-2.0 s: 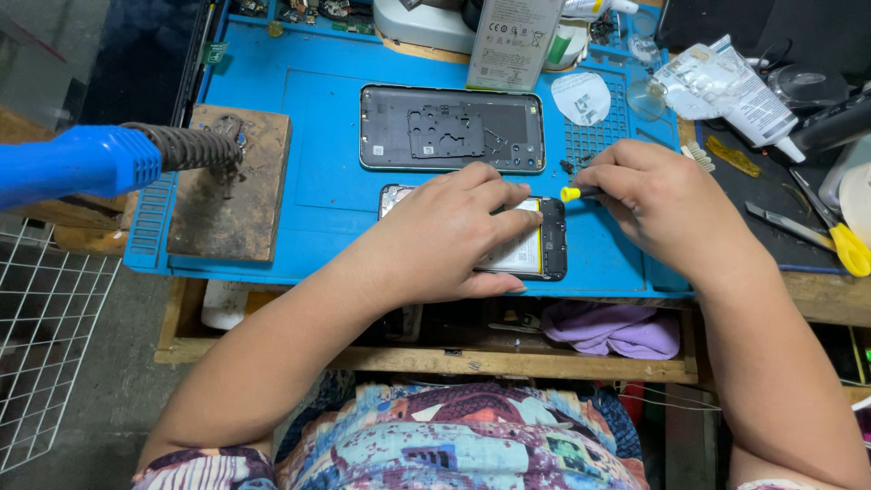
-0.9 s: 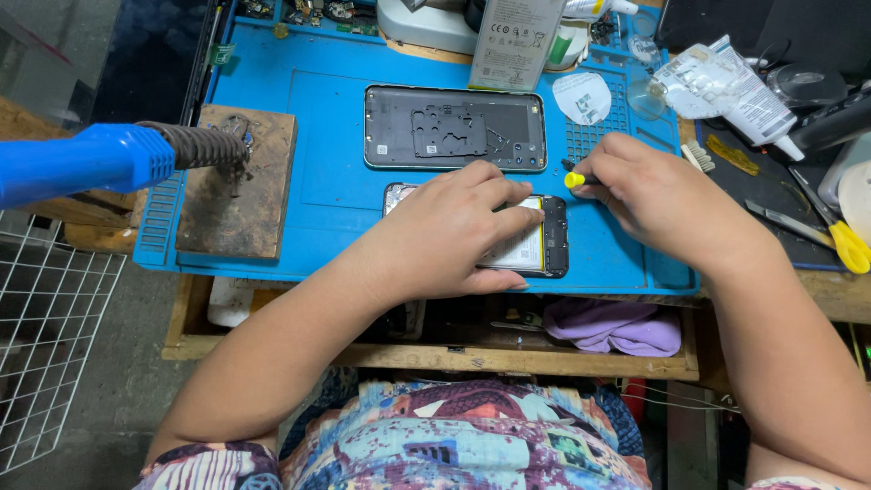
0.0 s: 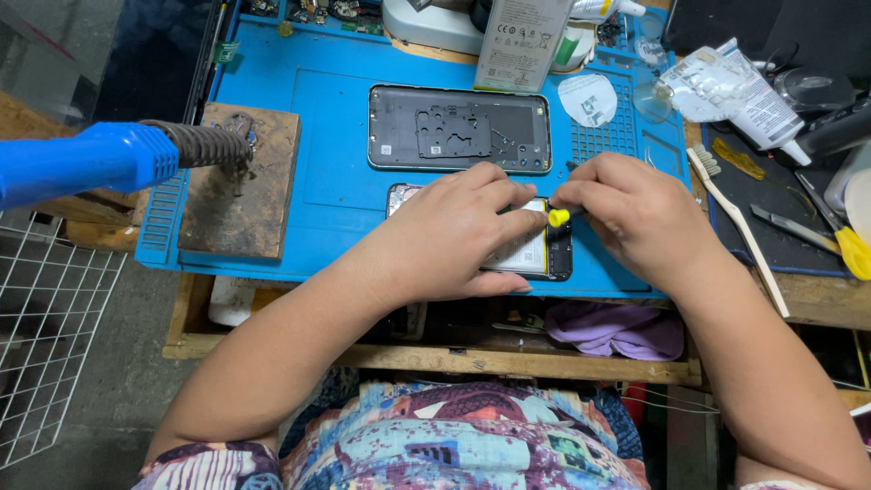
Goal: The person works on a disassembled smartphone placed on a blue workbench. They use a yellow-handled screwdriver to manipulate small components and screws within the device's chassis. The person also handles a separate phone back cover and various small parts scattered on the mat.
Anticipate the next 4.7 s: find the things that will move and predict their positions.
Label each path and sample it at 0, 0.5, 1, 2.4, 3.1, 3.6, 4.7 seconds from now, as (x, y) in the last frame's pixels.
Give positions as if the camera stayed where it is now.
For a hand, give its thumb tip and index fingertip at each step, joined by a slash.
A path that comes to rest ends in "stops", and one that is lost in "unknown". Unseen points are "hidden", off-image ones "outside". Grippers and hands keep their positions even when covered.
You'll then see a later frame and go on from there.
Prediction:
black screwdriver with yellow cap: (569, 214) (624, 146) (572, 169) (572, 222) (660, 24) (595, 53) (687, 99)
silver phone battery with yellow edges: (521, 42) (521, 42) (521, 42) (521, 42) (521, 42) (523, 71) (511, 39)
right hand: (591, 208)/(562, 196) (613, 161)/(606, 152) (574, 182)/(577, 166) (594, 222)/(575, 208) (609, 25)/(610, 7) (546, 82)/(562, 52) (690, 76)/(693, 75)

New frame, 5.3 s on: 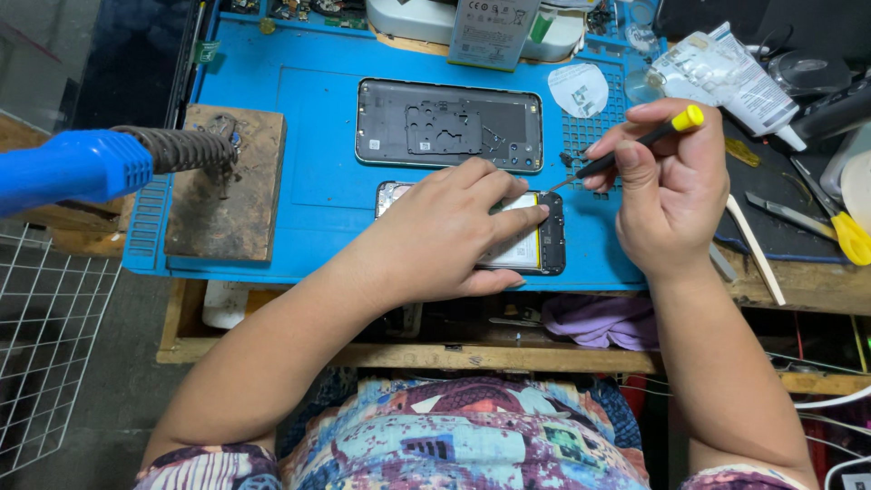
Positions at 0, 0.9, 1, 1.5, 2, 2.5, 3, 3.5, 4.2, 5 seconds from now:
black screwdriver with yellow cap: (623, 152) (594, 159) (591, 151) (585, 163) (577, 167) (589, 157) (579, 166) (576, 168) (645, 175) (637, 181)
right hand: (625, 145)/(637, 127) (569, 166)/(628, 108) (559, 173)/(599, 112) (571, 191)/(593, 127) (546, 179)/(580, 125) (559, 182)/(604, 108) (563, 190)/(585, 128) (564, 180)/(581, 124) (617, 178)/(699, 135) (610, 192)/(689, 140)

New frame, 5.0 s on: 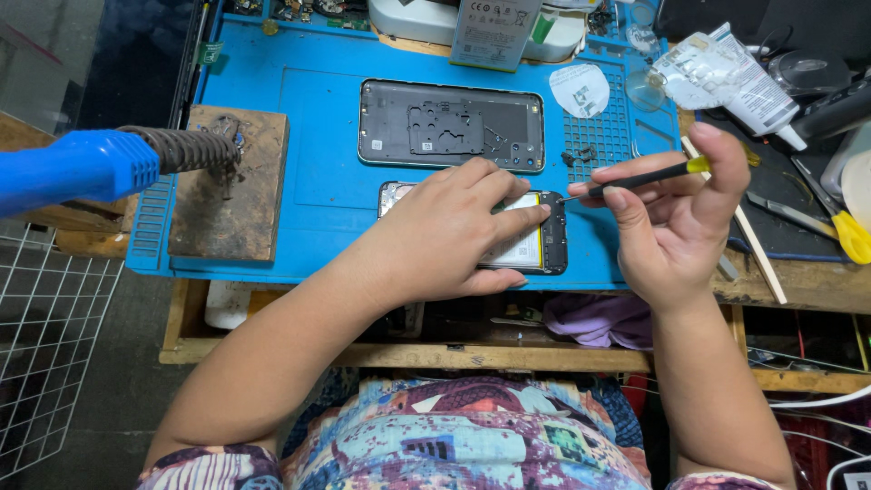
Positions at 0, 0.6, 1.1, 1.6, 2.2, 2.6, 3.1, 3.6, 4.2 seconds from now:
black screwdriver with yellow cap: (637, 180) (610, 160) (648, 148) (619, 165) (613, 171) (618, 179) (624, 177) (632, 182) (626, 172)
left hand: (517, 283)/(543, 208) (515, 285)/(543, 211) (513, 286)/(544, 210) (512, 286)/(542, 211) (512, 286)/(544, 210) (511, 287)/(541, 210) (506, 416)/(515, 352) (514, 366)/(524, 316) (494, 382)/(511, 352)
right hand: (611, 191)/(688, 139) (581, 170)/(600, 139) (594, 178)/(740, 107) (577, 190)/(676, 118) (575, 196)/(668, 126) (580, 193)/(671, 151) (581, 193)/(673, 141) (605, 200)/(693, 147) (593, 197)/(673, 136)

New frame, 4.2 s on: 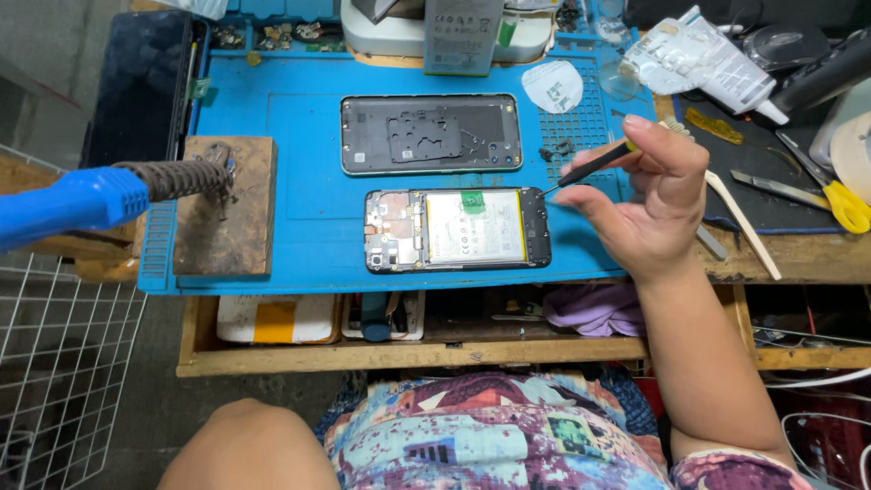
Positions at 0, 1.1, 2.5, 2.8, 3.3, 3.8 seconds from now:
black screwdriver with yellow cap: (592, 166) (572, 169) (556, 114) (554, 112) (573, 103) outside
left hand: (487, 380)/(502, 349) (513, 285)/(496, 195) stops
right hand: (566, 193)/(629, 127) (557, 191)/(608, 123) (533, 137)/(584, 73) (531, 135)/(580, 69) (543, 122)/(607, 44) outside

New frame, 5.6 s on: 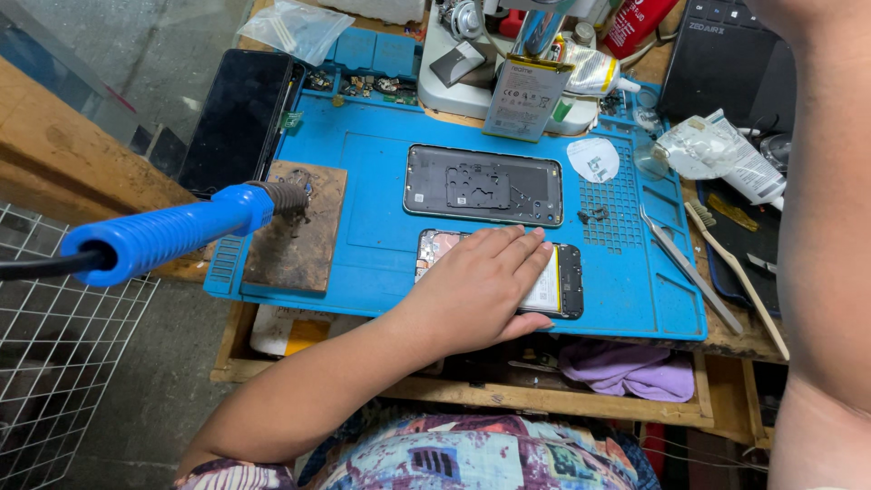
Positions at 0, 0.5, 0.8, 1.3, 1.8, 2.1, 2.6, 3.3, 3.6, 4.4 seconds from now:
black screwdriver with yellow cap: hidden hidden hidden (755, 72) (639, 273) (678, 258) (647, 247) (650, 251) (677, 227) (615, 176)
tiny screw: hidden hidden hidden hidden (551, 255) (550, 249) (557, 251) (561, 264) (578, 226) hidden
left hand: (545, 324)/(543, 246) (545, 323)/(542, 245) (544, 323)/(541, 245) (557, 280)/(560, 248) (540, 263)/(538, 248) (538, 258)/(538, 248) (542, 259)/(539, 252) (545, 271)/(543, 262) (554, 300)/(547, 228) (530, 327)/(542, 280)

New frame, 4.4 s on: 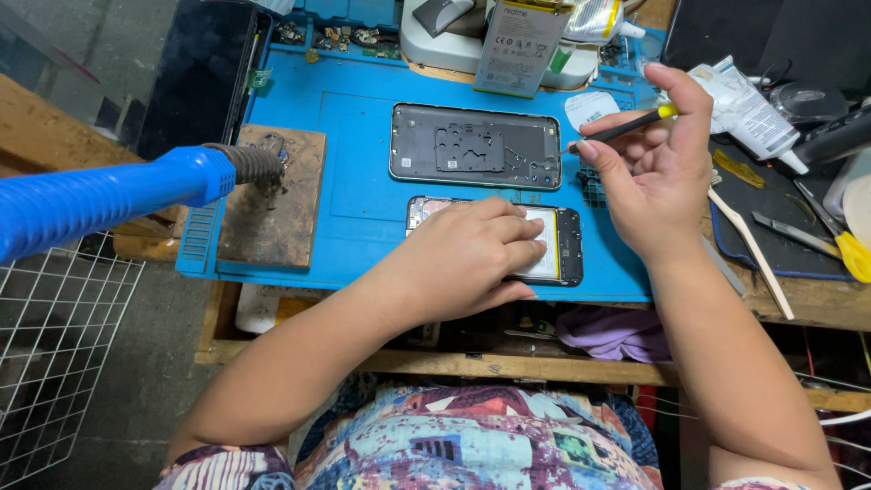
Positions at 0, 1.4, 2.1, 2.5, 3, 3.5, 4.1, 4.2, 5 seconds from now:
black screwdriver with yellow cap: (616, 132) (664, 192) (655, 199) (655, 201) (662, 202) (627, 213) stops
right hand: (585, 144)/(649, 86) (644, 183)/(703, 156) (639, 189)/(695, 158) (638, 194)/(696, 155) (630, 207)/(710, 152) (622, 224)/(643, 171) (614, 220)/(632, 171) (598, 218)/(640, 164) (611, 231)/(644, 175)

